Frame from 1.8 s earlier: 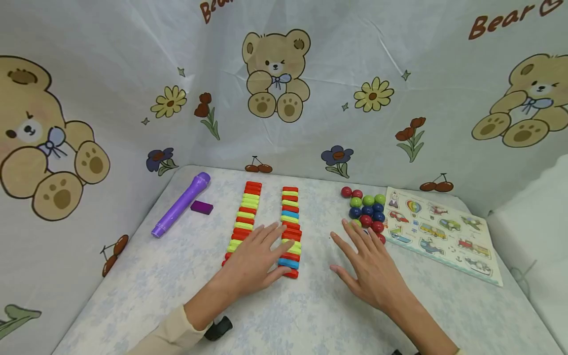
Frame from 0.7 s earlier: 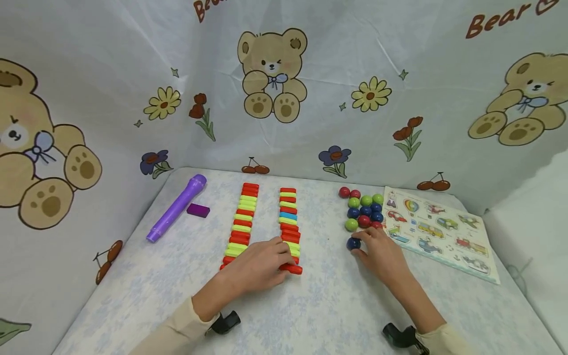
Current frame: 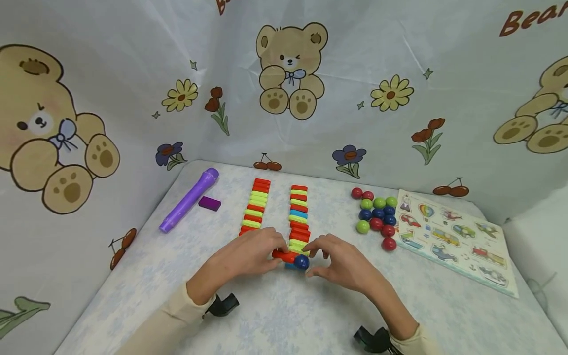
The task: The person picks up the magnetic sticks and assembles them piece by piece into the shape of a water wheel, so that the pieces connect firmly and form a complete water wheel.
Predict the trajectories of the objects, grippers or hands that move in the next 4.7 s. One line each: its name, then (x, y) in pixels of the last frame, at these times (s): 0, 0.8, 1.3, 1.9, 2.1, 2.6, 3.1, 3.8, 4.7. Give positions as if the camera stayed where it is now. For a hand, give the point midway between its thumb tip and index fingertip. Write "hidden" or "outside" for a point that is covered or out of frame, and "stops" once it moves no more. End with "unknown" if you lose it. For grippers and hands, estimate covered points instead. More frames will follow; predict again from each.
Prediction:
dark blue magnetic ball: (302, 262) (282, 296) (282, 298) (284, 295) (283, 293) (286, 291) (289, 287) (292, 285) (291, 282)
red magnetic stick: (284, 256) (273, 281) (274, 282) (272, 283) (271, 282) hidden hidden (271, 290) (275, 295)
light blue magnetic stick: (291, 266) (294, 274) (285, 284) (286, 275) (284, 274) hidden hidden (281, 275) (278, 273)
red magnetic stick: (295, 256) (295, 256) (295, 256) (296, 256) (301, 262) (301, 274) (300, 272) (294, 265) (289, 268)
yellow-green magnetic stick: (297, 248) (297, 248) (297, 248) (297, 248) (297, 248) (297, 248) (297, 248) (308, 258) (303, 270)
left hand: (286, 263) (275, 284) (276, 286) (272, 286) (274, 286) (288, 296) (293, 293) (296, 289) (294, 284)
right hand: (310, 266) (298, 279) (293, 281) (305, 264) (308, 267) (308, 275) (306, 269) (311, 263) (308, 270)

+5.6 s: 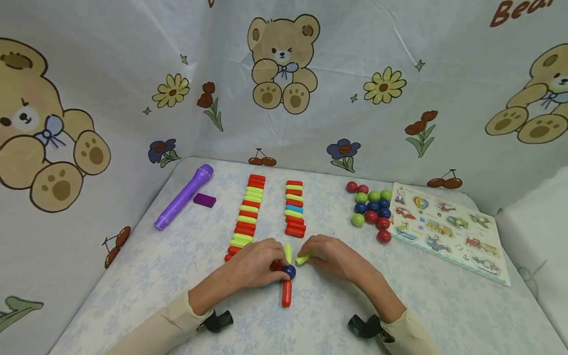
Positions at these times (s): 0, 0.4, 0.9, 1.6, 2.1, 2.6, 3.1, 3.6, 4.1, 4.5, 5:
red magnetic stick: (287, 293) (290, 293) (301, 286) (304, 278) (304, 279) (300, 285) (297, 289) (301, 290) (304, 288) (305, 285) (304, 276)
light blue magnetic stick: (271, 280) (270, 285) (281, 290) (287, 287) (285, 287) (281, 286) (280, 287) (285, 293) (287, 295) (290, 295) (295, 290)
red magnetic stick: (277, 266) (275, 268) hidden hidden hidden hidden hidden hidden (272, 286) (273, 288) (276, 289)
yellow-green magnetic stick: (288, 253) (287, 252) (284, 264) hidden hidden hidden hidden hidden hidden (277, 267) hidden
yellow-green magnetic stick: (303, 259) (299, 262) (289, 253) (286, 248) (287, 248) (292, 250) (297, 252) (294, 254) (291, 255) (288, 254) (281, 250)
red magnetic stick: (295, 233) (295, 233) (303, 240) (301, 257) (302, 255) (305, 260) (308, 266) (306, 265) (304, 262) (301, 260) (293, 254)
green magnetic ball: (358, 220) (358, 220) (358, 220) (358, 220) (358, 220) (354, 223) (306, 237) (296, 240) (290, 239) (284, 239) (274, 237)
right hand: (307, 262) (304, 260) (309, 248) (306, 258) (320, 228) (354, 227) (310, 242) (301, 244) (306, 232) (311, 231) (367, 218)

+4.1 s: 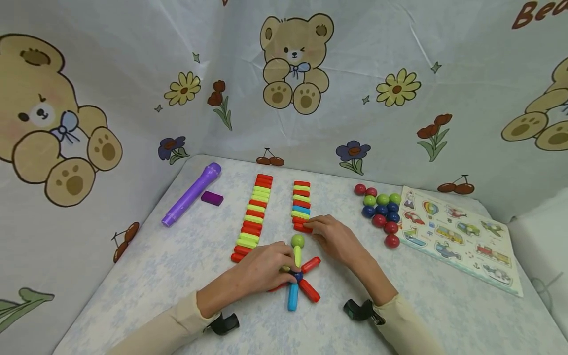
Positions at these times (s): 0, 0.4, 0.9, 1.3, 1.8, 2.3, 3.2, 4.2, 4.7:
red magnetic stick: (310, 290) (311, 287) (311, 278) (311, 278) (311, 279) (311, 276) (314, 271) (314, 264) (309, 257)
light blue magnetic stick: (293, 297) (296, 297) (301, 291) (301, 291) (301, 292) (302, 291) (311, 288) (311, 282) (315, 275)
red magnetic stick: (278, 287) (278, 289) (282, 291) (282, 290) (282, 291) (284, 291) (295, 294) (295, 290) (305, 290)
yellow-green magnetic stick: hidden (284, 268) hidden hidden hidden hidden hidden hidden (285, 286)
red magnetic stick: (311, 264) (308, 261) (300, 255) (300, 255) (302, 256) (301, 255) (298, 254) (296, 250) hidden
green magnetic ball: (297, 241) (292, 241) (281, 238) (282, 238) (282, 239) (282, 238) hidden hidden hidden
red magnetic ball: (379, 221) (379, 221) (378, 221) (346, 222) (308, 241) (305, 241) (297, 238) (293, 235) (283, 237)
red magnetic ball: (392, 241) (392, 241) (392, 241) (392, 241) (392, 241) (387, 245) (379, 253) (330, 259) (320, 245)
right hand: (313, 233) (318, 233) (375, 221) (348, 226) (312, 246) (339, 231) (379, 257) (332, 264) (326, 249)

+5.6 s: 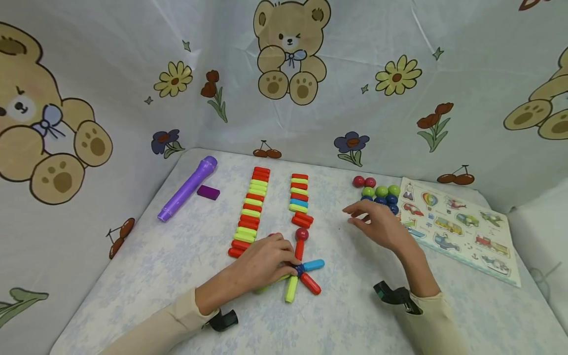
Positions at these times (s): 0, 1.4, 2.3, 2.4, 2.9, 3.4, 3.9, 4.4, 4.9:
light blue magnetic stick: (313, 265) (309, 259) (308, 257) (309, 257) (310, 257) (307, 254) (304, 251) (302, 247) (296, 246)
red magnetic stick: (311, 283) (311, 278) (311, 277) (312, 277) (316, 277) (317, 272) (316, 267) (314, 262) (312, 257)
yellow-green magnetic stick: (291, 289) (293, 287) (293, 288) (295, 288) (301, 290) (305, 289) (306, 286) (306, 280) (312, 278)
yellow-green magnetic stick: (269, 284) (279, 280) (278, 280) (280, 281) (285, 285) (288, 288) (290, 286) (290, 284) (299, 286)
green magnetic ball: (258, 290) (263, 292) (262, 292) (264, 294) (271, 300) (279, 308) (283, 307) (285, 305) (301, 310)
red magnetic ball: hidden (266, 238) (262, 241) (262, 242) (259, 244) hidden hidden hidden (263, 290)
red magnetic ball: (302, 234) (296, 231) (295, 232) (294, 232) (293, 233) (285, 235) (281, 234) (276, 233) hidden
red magnetic ball: hidden (332, 243) (322, 246) (321, 246) (322, 245) (314, 240) (310, 236) (306, 232) (295, 232)
dark blue magnetic ball: (393, 209) (393, 209) (393, 209) (393, 209) (391, 210) (371, 225) (338, 249) (330, 259) (326, 249)
right hand: (351, 218) (337, 245) (328, 247) (334, 238) (392, 211) (371, 227) (341, 251) (334, 262) (330, 251)

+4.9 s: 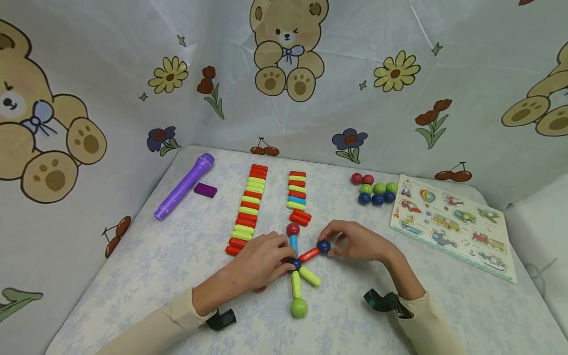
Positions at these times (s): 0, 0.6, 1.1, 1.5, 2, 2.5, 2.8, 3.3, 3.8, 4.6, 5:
yellow-green magnetic stick: (310, 276) (311, 276) (312, 271) (314, 266) (314, 264) (318, 264) stops
yellow-green magnetic stick: (296, 284) (299, 286) (301, 283) (304, 279) (305, 277) (310, 277) stops
green magnetic ball: (299, 308) (303, 309) (310, 304) (314, 299) (314, 297) (320, 297) (321, 297) (320, 299) stops
red magnetic ball: (261, 288) (262, 291) (266, 293) (269, 292) stops
dark blue magnetic ball: (324, 247) (322, 245) (316, 238) (315, 234) (315, 233) (317, 232) (317, 233) (321, 235) stops
dark blue magnetic ball: (364, 198) (363, 198) (369, 204) (360, 218) (336, 262) (335, 267) (336, 268) (336, 269) stops
red magnetic stick: (298, 220) (298, 220) (298, 220) (298, 220) (298, 220) (298, 220) (298, 220) (306, 222) (309, 223) (306, 231) (305, 235)
left hand: (299, 267) (302, 269) (302, 268) (302, 264) (303, 263) (301, 263) (294, 254) (309, 225) (314, 227) (311, 235) (303, 235)
right hand: (328, 249) (362, 206) (374, 205) (361, 220) (338, 267) (337, 266) (325, 232) (323, 238) stops

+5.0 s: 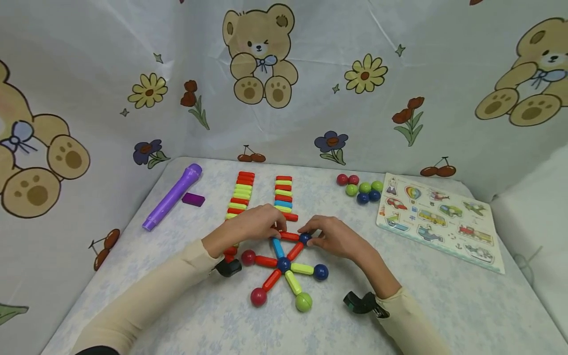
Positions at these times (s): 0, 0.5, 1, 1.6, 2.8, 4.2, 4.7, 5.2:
red magnetic stick: (266, 261) (266, 261) (268, 258) (269, 255) (271, 255) (278, 249) stops
light blue magnetic stick: (278, 248) (278, 247) (283, 247) (285, 246) (287, 248) (296, 249) stops
red magnetic stick: (296, 251) (296, 251) (299, 253) (301, 256) (300, 261) (305, 266) stops
yellow-green magnetic stick: (302, 268) (302, 268) (302, 272) (301, 274) (297, 280) (296, 283) stops
yellow-green magnetic stick: (293, 282) (293, 282) (291, 284) (289, 283) (282, 285) (280, 283) stops
red magnetic stick: (272, 280) (272, 280) (270, 276) (269, 273) (264, 272) (269, 265) stops
green magnetic ball: (304, 303) (304, 303) (297, 306) (292, 305) (281, 309) (272, 304) stops
red magnetic ball: (258, 297) (258, 297) (254, 290) (251, 284) (247, 278) (250, 264) stops
red magnetic ball: (248, 257) (248, 257) (252, 252) (254, 247) hidden (270, 234) stops
red magnetic ball: hidden (273, 233) (280, 232) (285, 230) (290, 232) (303, 235) stops
dark blue magnetic ball: (305, 238) (305, 238) (311, 242) (315, 246) (317, 256) (323, 267) stops
dark blue magnetic ball: (320, 272) (321, 272) (320, 279) (319, 285) (312, 294) (306, 302) stops
red magnetic stick: (289, 237) (289, 237) (295, 238) (299, 239) (302, 244) (313, 250) stops
red magnetic stick: (290, 217) (290, 217) (289, 214) (266, 229) (276, 236) (288, 236) stops
red magnetic stick: (230, 257) (230, 257) (230, 257) (230, 257) (230, 257) (235, 252) (258, 241) (263, 245)
left hand: (287, 237) (293, 221) (295, 219) (273, 233) (283, 240) (236, 257) (262, 244) (268, 245)
right hand: (306, 239) (307, 241) (314, 245) (317, 250) (313, 247) (308, 237) stops

